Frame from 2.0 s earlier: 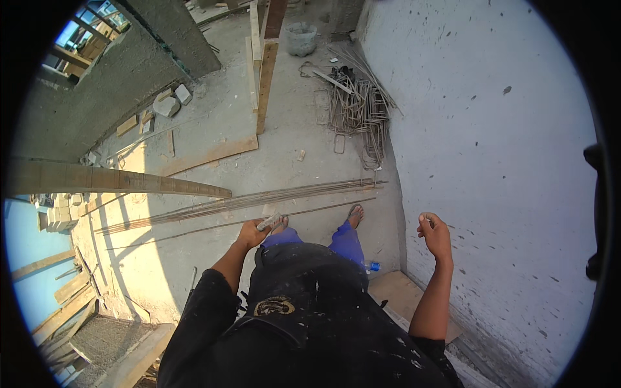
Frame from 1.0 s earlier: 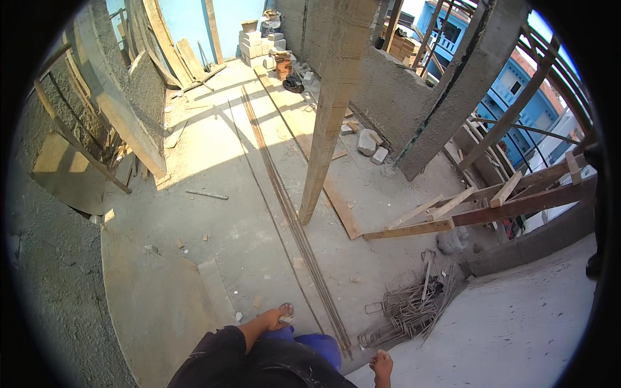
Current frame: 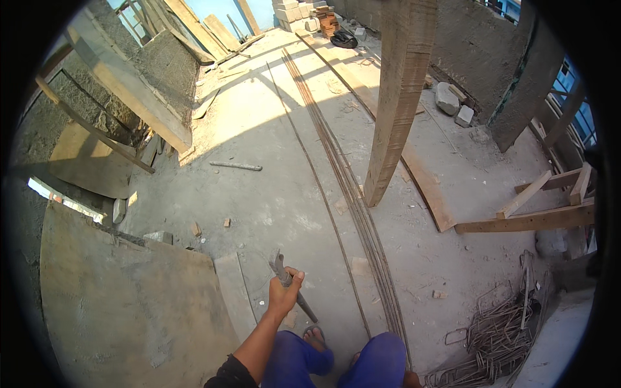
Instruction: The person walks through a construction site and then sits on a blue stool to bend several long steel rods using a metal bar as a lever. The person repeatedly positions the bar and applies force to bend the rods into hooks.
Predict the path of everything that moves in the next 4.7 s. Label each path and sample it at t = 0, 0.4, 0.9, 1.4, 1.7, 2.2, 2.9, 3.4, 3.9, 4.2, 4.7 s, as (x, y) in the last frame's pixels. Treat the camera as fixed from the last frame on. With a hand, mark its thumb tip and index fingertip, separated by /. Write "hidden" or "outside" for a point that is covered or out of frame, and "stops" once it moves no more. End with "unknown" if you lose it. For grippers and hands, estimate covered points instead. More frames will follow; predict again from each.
long dark rebar bending bar with hooked head: (293, 289) (298, 292) (297, 297) (281, 292) (276, 292) (286, 293) (284, 292) (279, 290) (274, 300) (277, 298) (279, 288)
long steel rod: (325, 199) (325, 199) (325, 199) (320, 180) (318, 174) (313, 158) stops
long steel rod: hidden hidden hidden hidden hidden (380, 281) (365, 242) (350, 179) (305, 134) stops
long steel rod: hidden hidden hidden hidden hidden hidden hidden hidden (373, 252) (375, 262) (363, 227)
left hand: (301, 272)/(299, 279) (300, 269)/(301, 276) (297, 283)/(298, 294) (290, 275)/(294, 289) (278, 266)/(285, 281) (264, 264)/(270, 276) (281, 271)/(286, 281) (282, 268)/(288, 281) (261, 277)/(267, 289) (257, 274)/(264, 284) (273, 262)/(277, 273)
right hand: (392, 379)/(396, 380) (376, 358)/(381, 358) (377, 368)/(378, 367) (370, 276)/(373, 280) (367, 253)/(373, 248) (387, 379)/(396, 377) (396, 375)/(400, 377) (381, 248)/(384, 246) (396, 347)/(401, 347) (393, 377)/(402, 376) (399, 360)/(405, 359)

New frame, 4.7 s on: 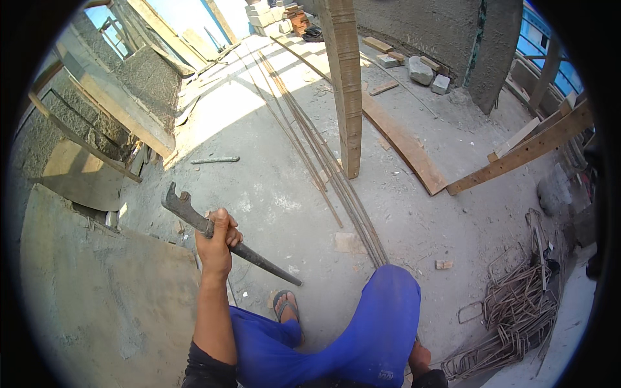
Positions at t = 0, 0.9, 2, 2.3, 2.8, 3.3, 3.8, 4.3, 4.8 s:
long dark rebar bending bar with hooked head: (231, 243) (219, 260) (222, 273) (216, 269) (215, 270) (228, 267) (226, 266) (216, 264) (222, 267)
long steel rod: (344, 199) (324, 148) (279, 115) stops
long steel rod: hidden hidden (354, 205) (332, 165) (295, 117) stops
long steel rod: hidden hidden hidden hidden hidden (371, 224) (360, 224) (314, 152) (291, 114)
left hand: (220, 209)/(230, 226) (214, 228)/(230, 249) (168, 246)/(191, 255) (184, 239)/(209, 250) (180, 234)/(202, 246) (160, 226)/(182, 235) (159, 226)/(181, 235) (182, 225)/(205, 238) (186, 228)/(208, 242)
right hand: (409, 349)/(416, 347) (359, 202)/(363, 200) (409, 358)/(414, 359) (399, 306)/(406, 309) (376, 227)/(384, 218) (409, 355)/(420, 348) (404, 357)/(410, 354) (412, 323)/(416, 322) (362, 209)/(367, 203)

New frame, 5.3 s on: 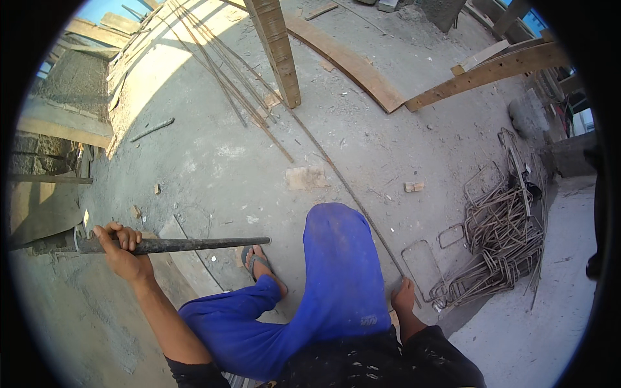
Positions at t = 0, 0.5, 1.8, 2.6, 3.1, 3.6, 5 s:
long dark rebar bending bar with hooked head: (173, 245) (159, 244) (161, 226) (170, 132) (131, 148) (131, 158) (160, 95)
long steel rod: (328, 160) (287, 120) (223, 49) stops
left hand: (94, 230)/(118, 228) (102, 226)/(127, 227) (118, 193)/(149, 184) (149, 116)/(179, 115) (102, 126)/(138, 111) (94, 135)/(129, 112) (198, 133)/(194, 129)
right hand: (395, 291)/(408, 278) (405, 289)/(409, 290) outside outside (282, 10)/outside unknown

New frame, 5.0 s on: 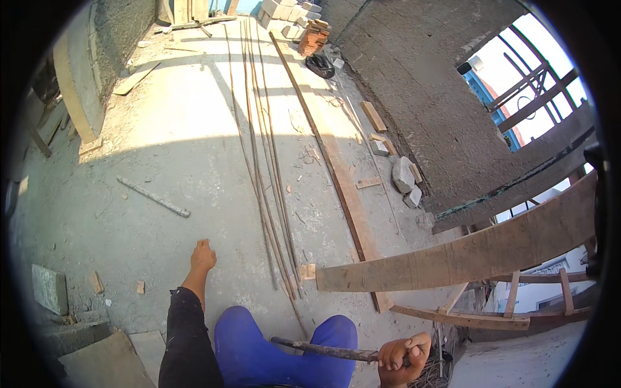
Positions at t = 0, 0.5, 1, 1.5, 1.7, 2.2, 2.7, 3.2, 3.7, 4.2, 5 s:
long dark rebar bending bar with hooked head: (349, 354) (348, 334) (367, 336) (364, 372) (355, 359) (359, 348) (376, 370) (369, 386) outside outside (328, 375)
short grey metal bar: (153, 197) (155, 198) (164, 215) (174, 231) (170, 227) (174, 232) (259, 290) (366, 363) (424, 375) (423, 383) (341, 383)
left hand: (213, 253)/(207, 241) (185, 217)/(184, 213) (193, 252)/(193, 253) (205, 271)/(204, 259) (203, 269)/(203, 261) (210, 273)/(212, 268) (257, 288)/(260, 279) (354, 352)/(360, 340) outside/(384, 344) (372, 383)/(367, 359) (295, 377)/(300, 365)
right hand: (418, 347)/(409, 345) (417, 345)/(405, 341) (408, 343)/(399, 341) (399, 376)/(389, 371) (415, 370)/(401, 365) (410, 344)/(402, 343) (371, 375)/(362, 368) (379, 371)/(388, 341) (415, 378)/(401, 347) (433, 332)/(417, 332) (364, 332)/(363, 331)

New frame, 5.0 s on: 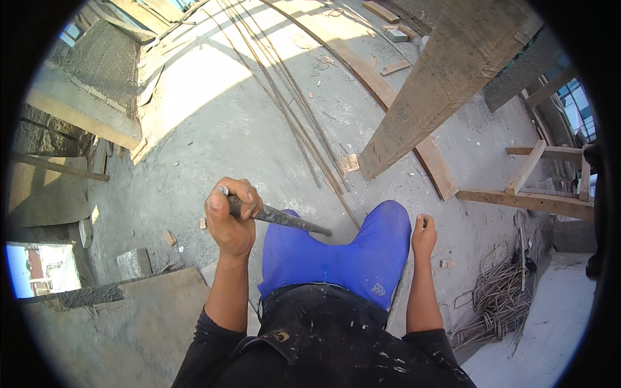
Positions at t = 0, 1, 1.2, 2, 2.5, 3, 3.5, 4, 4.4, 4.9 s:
long dark rebar bending bar with hooked head: (277, 216) (215, 190) (212, 186) (238, 208) (281, 227) (306, 233) (315, 219) (328, 216) (318, 227) (326, 222)
long steel rod: (281, 102) (248, 80) (244, 89) (254, 91) (203, 112) (223, 108) (239, 106) (207, 107) (227, 89) (233, 87)
left hand: (207, 196)/(245, 204) (187, 201)/(221, 208) (178, 203)/(215, 204) (194, 209)/(234, 200) (240, 180)/(288, 175) (276, 160)/(316, 170) (292, 155)/(328, 162) (306, 152)/(343, 155) (270, 162)/(300, 167) (286, 139)/(297, 149)
right hand: (418, 219)/(419, 219) (323, 191)/(336, 188) (346, 181)/(354, 181) (356, 234)/(363, 235) (370, 203)/(361, 202) (299, 238)/(317, 178) (296, 214)/(308, 211) (316, 207)/(325, 214) (303, 217)/(307, 218) (311, 213)/(316, 214)

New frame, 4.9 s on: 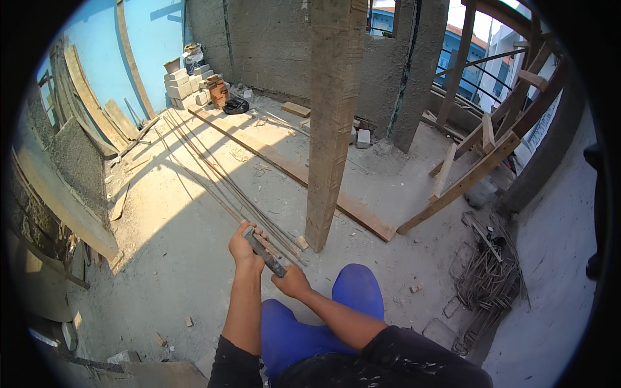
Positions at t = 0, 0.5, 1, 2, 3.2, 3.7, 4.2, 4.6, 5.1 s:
long dark rebar bending bar with hooked head: (286, 276) (268, 267) (277, 285) (267, 276) (284, 291) (296, 299) (296, 308) (287, 306) (276, 304)
long steel rod: (206, 187) (192, 192) (212, 212) (202, 197) (211, 204) (212, 199) (206, 200) (207, 192) (217, 192)
left hand: (243, 220)/(251, 225) (223, 216)/(230, 216) (238, 234)/(245, 236) (224, 220)/(234, 218) (243, 238)/(248, 242) (243, 234)/(245, 236) (235, 236)/(238, 239) (228, 234)/(230, 236) (225, 235)/(227, 239)
right hand: (274, 277)/(279, 278) (261, 271)/(268, 273) (272, 285)/(278, 288) (262, 278)/(268, 282) (277, 292)/(281, 293) (288, 303)/(294, 296) (470, 330)/(466, 331) outside (378, 385)/(380, 385)

